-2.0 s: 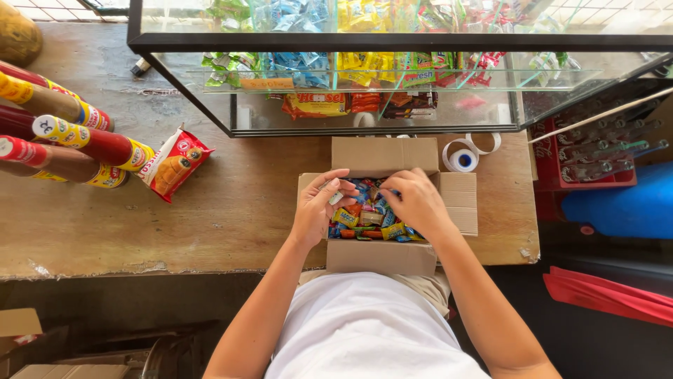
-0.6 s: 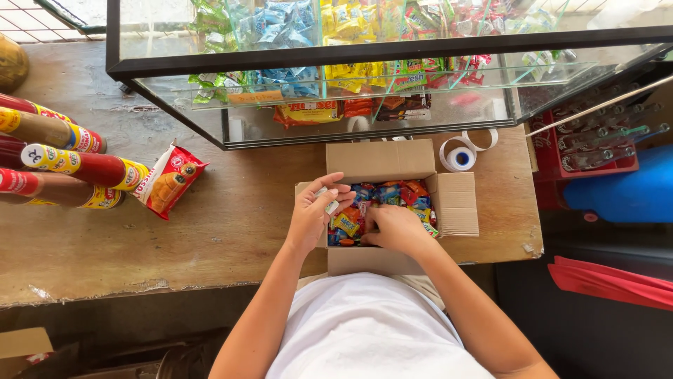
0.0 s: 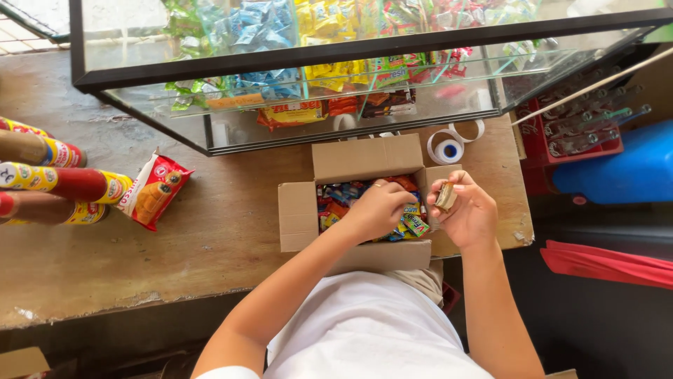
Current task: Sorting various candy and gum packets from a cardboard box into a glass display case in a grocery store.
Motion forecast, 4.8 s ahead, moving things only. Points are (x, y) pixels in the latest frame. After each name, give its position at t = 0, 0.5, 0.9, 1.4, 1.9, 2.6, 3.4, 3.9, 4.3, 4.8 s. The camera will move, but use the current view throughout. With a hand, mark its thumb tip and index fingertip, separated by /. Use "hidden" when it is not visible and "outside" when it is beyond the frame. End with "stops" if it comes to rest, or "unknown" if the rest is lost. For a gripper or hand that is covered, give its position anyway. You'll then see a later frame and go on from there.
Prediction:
bunch of tan candy packets: (446, 197) (445, 205) (443, 206) (439, 206) (436, 199) (420, 190) outside hidden hidden hidden
left hand: (404, 208)/(412, 200) (399, 235)/(400, 214) (358, 228)/(363, 219) (353, 214)/(357, 205) (373, 211)/(380, 197) (377, 219)/(381, 194) (374, 198)/(375, 195) (375, 214)/(377, 203) (382, 209)/(385, 206) (375, 185)/(385, 174)
right hand: (458, 186)/(455, 183) (452, 192)/(449, 188) (443, 194)/(440, 184) (443, 190)/(436, 182) (456, 181)/(436, 173) (412, 195)/(405, 167) outside outside (432, 151)/(426, 146) (407, 198)/(399, 182)

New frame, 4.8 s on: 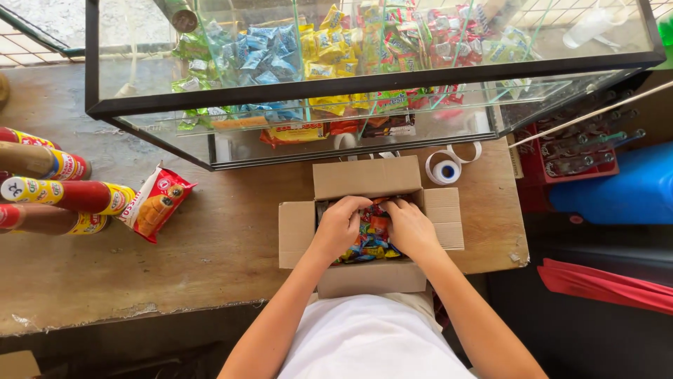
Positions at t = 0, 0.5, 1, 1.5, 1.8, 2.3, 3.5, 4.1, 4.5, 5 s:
bunch of red candy packets: hidden (405, 216) (453, 219) (451, 233) (445, 237) (402, 247) (409, 231) (425, 222) stops
left hand: (358, 211)/(368, 201) (370, 230)/(375, 217) (416, 223)/(411, 217) (417, 224)/(413, 208) (415, 223)/(412, 216) (402, 256)/(401, 245) (359, 240)/(364, 232) (346, 243)/(360, 216) (384, 240)/(394, 213) (345, 232)/(351, 211)
right hand: (391, 223)/(383, 207) (415, 215)/(409, 203) (462, 217)/(460, 204) (458, 221)/(456, 215) (447, 224)/(441, 217) (397, 228)/(388, 230) (405, 207)/(401, 217) (423, 200)/(422, 207) stops

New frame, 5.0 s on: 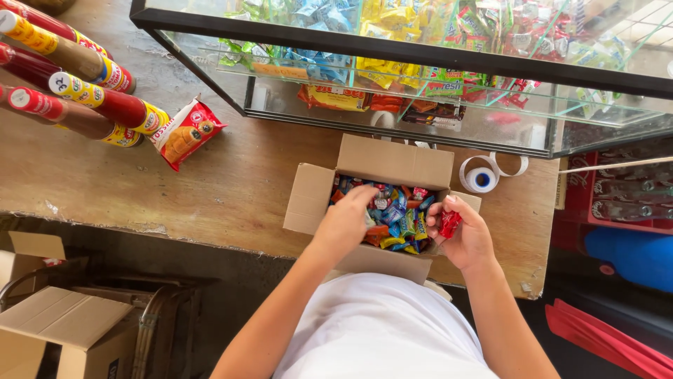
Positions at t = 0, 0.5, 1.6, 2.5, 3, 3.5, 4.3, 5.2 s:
bunch of red candy packets: (449, 224) (447, 224) (426, 223) (425, 222) (419, 220) (393, 214) (395, 227) (392, 227)
left hand: (366, 209)/(378, 191) (352, 212)/(355, 203) (420, 231)/(421, 227) (363, 208)/(365, 200) (412, 221)/(407, 210) (380, 243)/(381, 237) (346, 255)/(344, 252) (347, 254)/(344, 250)
right hand: (452, 199)/(451, 209) (448, 200)/(445, 207) (431, 199)/(417, 205) (429, 197)/(415, 201) (422, 199)/(405, 199) (378, 207)/(377, 196) (402, 234)/(384, 223) (399, 231)/(380, 220)

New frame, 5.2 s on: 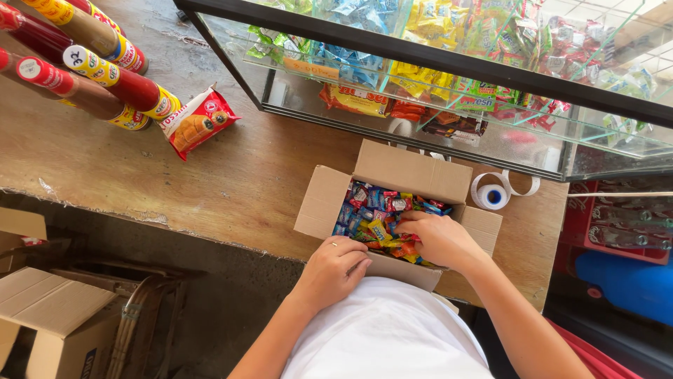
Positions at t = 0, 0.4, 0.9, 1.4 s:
bunch of red candy packets: (410, 240) (399, 241) (387, 243) (375, 244)
right hand: (417, 245)/(398, 232) (377, 222)/(361, 213) (372, 215)/(358, 208) (371, 222)/(360, 217)

